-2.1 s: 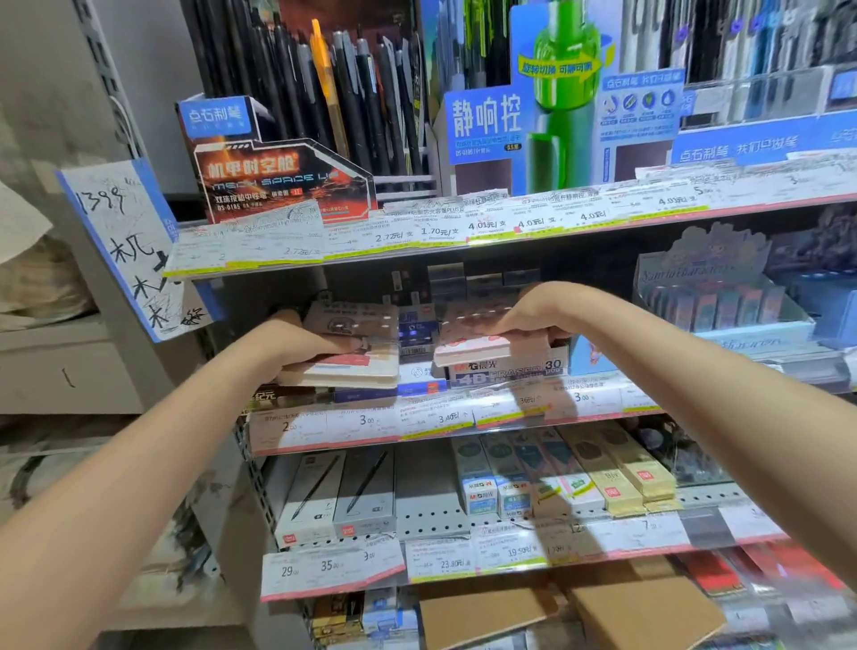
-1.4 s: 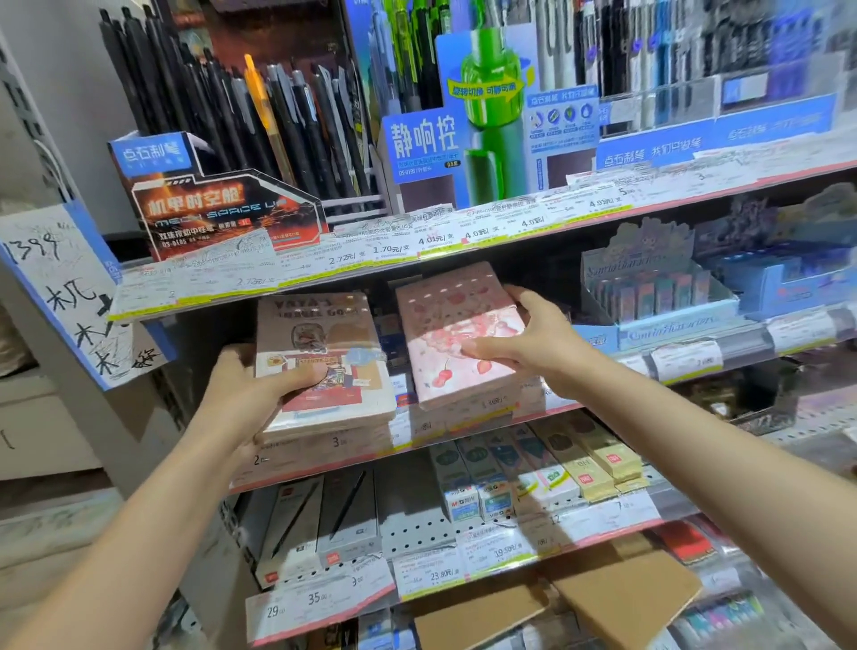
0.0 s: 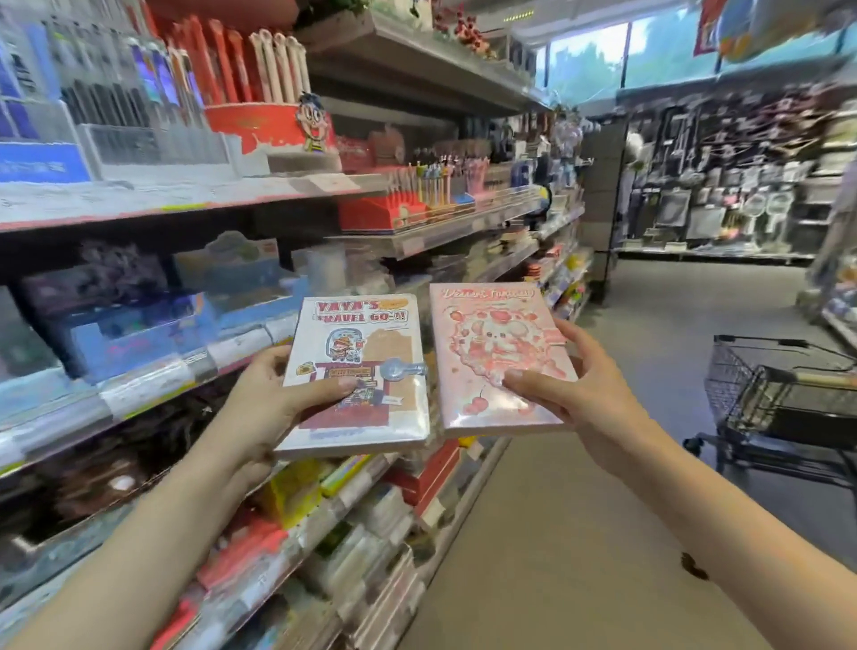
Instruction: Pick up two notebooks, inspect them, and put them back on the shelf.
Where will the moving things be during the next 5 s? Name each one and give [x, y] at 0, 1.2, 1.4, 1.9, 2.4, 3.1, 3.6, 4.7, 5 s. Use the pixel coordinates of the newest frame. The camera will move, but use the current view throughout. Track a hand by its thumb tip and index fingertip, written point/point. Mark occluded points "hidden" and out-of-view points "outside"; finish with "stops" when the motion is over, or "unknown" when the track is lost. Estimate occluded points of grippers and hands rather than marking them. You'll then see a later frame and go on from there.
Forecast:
white cartoon notebook: [358, 373] [519, 268] [532, 257] [539, 248] [528, 246] [521, 252] [513, 254] [486, 245] [482, 247]
pink cartoon notebook: [501, 355] [595, 258] [608, 245] [592, 236] [567, 230] [527, 226] [511, 232] stops
left hand: [357, 397]/[343, 361] [529, 255]/[510, 247] [547, 244]/[529, 237] [559, 232]/[538, 229] [550, 227]/[528, 227] [548, 228]/[531, 224] [547, 228]/[532, 227] [533, 222]/[518, 222] [525, 228]/[512, 225]
right hand: [502, 388]/[535, 318] [593, 262]/[612, 242] [608, 249]/[624, 229] [595, 236]/[605, 223] [571, 228]/[576, 222] [538, 217]/[531, 217] [521, 223]/[519, 223] stops

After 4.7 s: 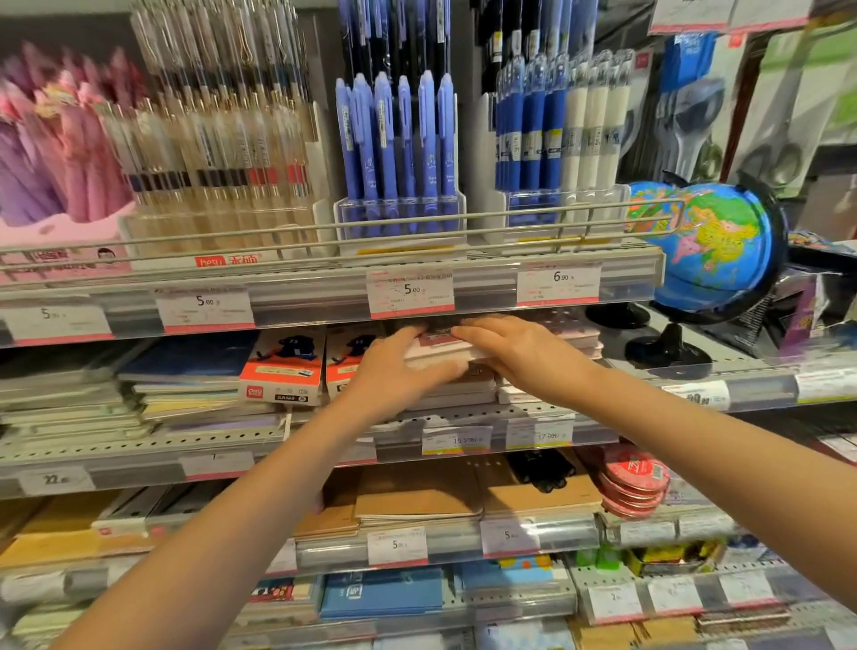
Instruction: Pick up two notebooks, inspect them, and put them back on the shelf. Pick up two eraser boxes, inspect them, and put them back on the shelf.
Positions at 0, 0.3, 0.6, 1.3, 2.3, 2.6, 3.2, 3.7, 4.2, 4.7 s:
white cartoon notebook: [439, 342] [447, 341] [443, 360] [465, 343] [465, 343] [465, 343] [465, 343] hidden hidden hidden
orange and white eraser box: [285, 365] [285, 365] [285, 365] [295, 372] [286, 376] [249, 407] outside outside hidden hidden
orange and white eraser box: [352, 357] [352, 357] [352, 357] [356, 363] [355, 359] [346, 380] [76, 450] outside outside outside
left hand: [459, 355]/[434, 327] [449, 360]/[433, 328] [443, 385]/[431, 345] [299, 344]/[284, 356] [281, 371]/[246, 350] [239, 416]/[217, 378] outside outside unknown
right hand: [489, 360]/[457, 330] [469, 357]/[449, 325] [461, 368]/[443, 346] [356, 357]/[401, 375] [351, 358]/[363, 349] [353, 380]/[367, 362] [87, 459]/[109, 420] outside outside outside

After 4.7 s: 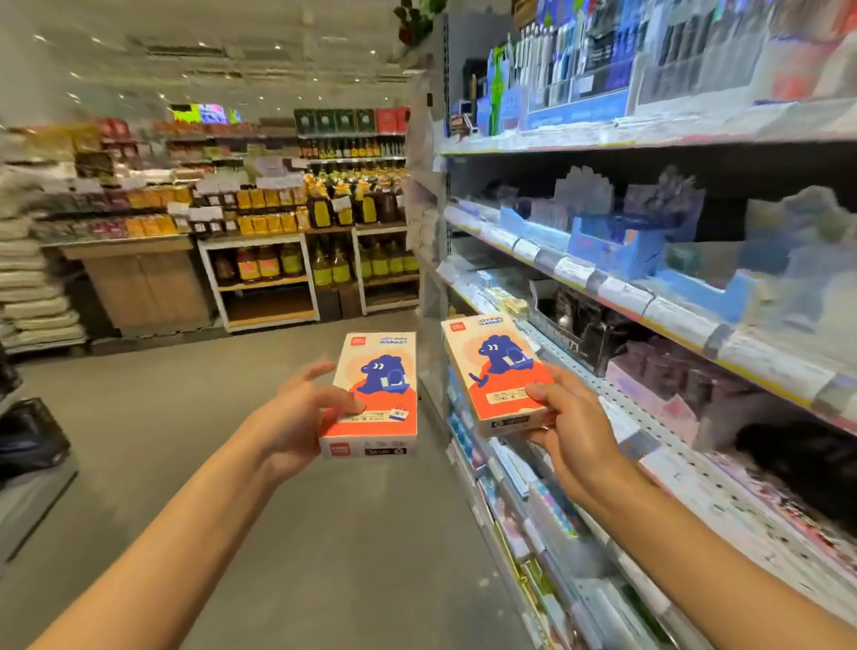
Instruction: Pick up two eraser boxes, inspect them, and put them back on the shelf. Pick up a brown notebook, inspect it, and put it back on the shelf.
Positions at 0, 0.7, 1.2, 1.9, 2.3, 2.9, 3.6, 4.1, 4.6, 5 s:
orange and white eraser box: [374, 391] [298, 278] [366, 253] [426, 246] [437, 247] [450, 248] [480, 261] stops
orange and white eraser box: [497, 371] [374, 281] [422, 261] [473, 261] [478, 262] hidden hidden hidden [472, 276] [472, 276]
left hand: [365, 409]/[351, 364] [294, 279]/[292, 262] [360, 252]/[363, 242] [417, 244]/[426, 237] [427, 243]/[438, 237] [445, 247]/[458, 243] [466, 267]/[476, 263] [469, 274]/[480, 266] [442, 300]/[435, 296] [460, 318]/[458, 321]
right hand: [524, 390]/[517, 365] [379, 285]/[388, 274] [425, 262]/[428, 251] [459, 261]/[477, 258] [466, 265]/[484, 259] [432, 244]/[449, 235] [470, 263]/[480, 258] [469, 264]/[483, 258] [453, 306]/[454, 318] [481, 328]/[470, 335]

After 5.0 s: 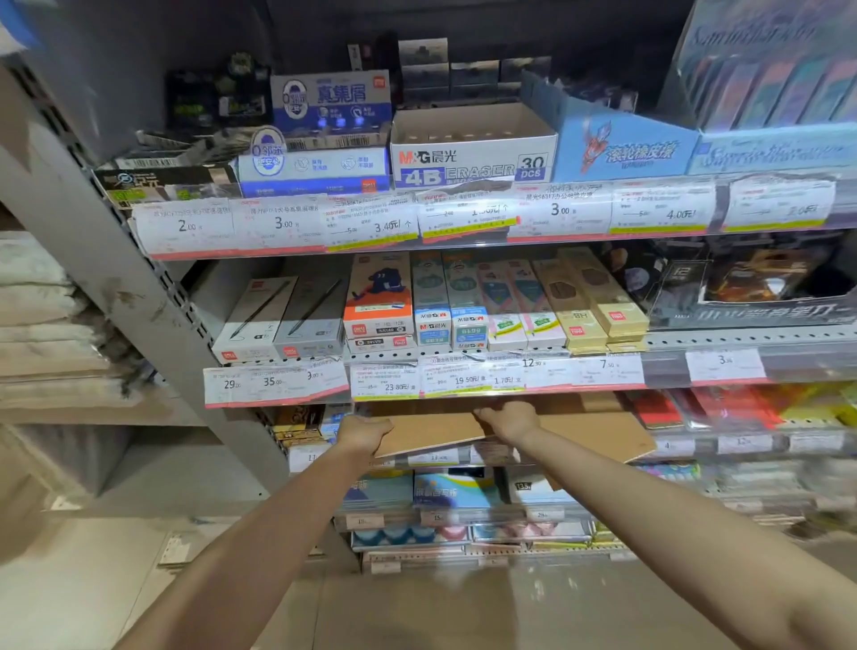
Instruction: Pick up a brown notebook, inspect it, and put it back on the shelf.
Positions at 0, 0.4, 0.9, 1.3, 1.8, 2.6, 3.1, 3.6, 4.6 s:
brown kraft notebook: [428, 429] [438, 436] [527, 435] [581, 441] [578, 442] [576, 469] [700, 590] outside hidden
second brown kraft notebook: [600, 432] [600, 432] [600, 432] [600, 432] [594, 404] [604, 405] hidden hidden hidden
left hand: [392, 429]/[386, 436] [405, 443]/[394, 415] [497, 454]/[481, 424] [557, 452]/[535, 438] [557, 446]/[535, 445] [531, 484]/[525, 452] [609, 560]/[625, 558] outside outside
right hand: [477, 406]/[499, 435] [488, 417]/[502, 406] [581, 419]/[584, 414] [631, 420]/[634, 426] [631, 432]/[633, 424] [636, 478]/[620, 476] outside/[775, 633] outside unknown

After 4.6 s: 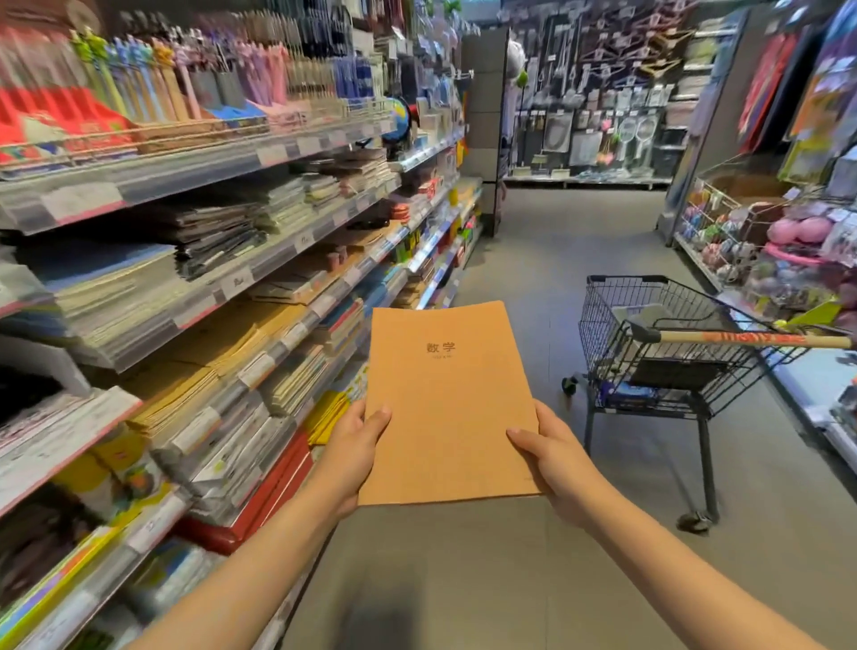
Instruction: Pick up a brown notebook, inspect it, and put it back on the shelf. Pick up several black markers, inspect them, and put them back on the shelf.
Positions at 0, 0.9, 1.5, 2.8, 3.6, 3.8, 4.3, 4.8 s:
brown kraft notebook: [449, 405] [469, 228] [427, 213] [375, 223] stops
left hand: [392, 407]/[401, 406] [453, 253]/[446, 242] [418, 230]/[407, 233] [373, 238]/[360, 245] [390, 217]/[378, 221] [391, 221]/[382, 223] [385, 221]/[381, 226] [390, 222]/[391, 222]
right hand: [508, 427]/[498, 400] [494, 249]/[487, 242] [443, 225]/[435, 225] [374, 230]/[380, 224] [384, 215]/[379, 218] [385, 216]/[380, 221] [388, 220]/[386, 223] [389, 221]/[388, 226]

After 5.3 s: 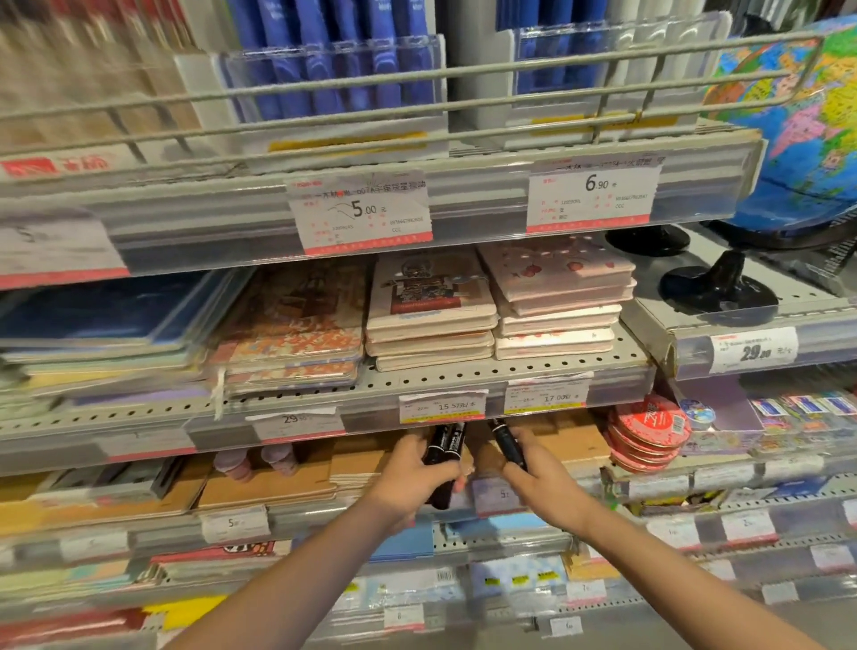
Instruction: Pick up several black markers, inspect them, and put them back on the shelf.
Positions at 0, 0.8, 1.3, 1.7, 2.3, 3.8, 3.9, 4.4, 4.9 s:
pair of black markers: [443, 462] outside outside outside outside outside outside outside outside
pair of black markers: [509, 446] outside outside outside outside outside outside outside hidden
left hand: [460, 477]/[454, 456] outside/[0, 647] outside outside outside outside outside outside outside
right hand: [501, 462]/[493, 439] [83, 642]/[59, 599] outside outside outside outside outside outside outside

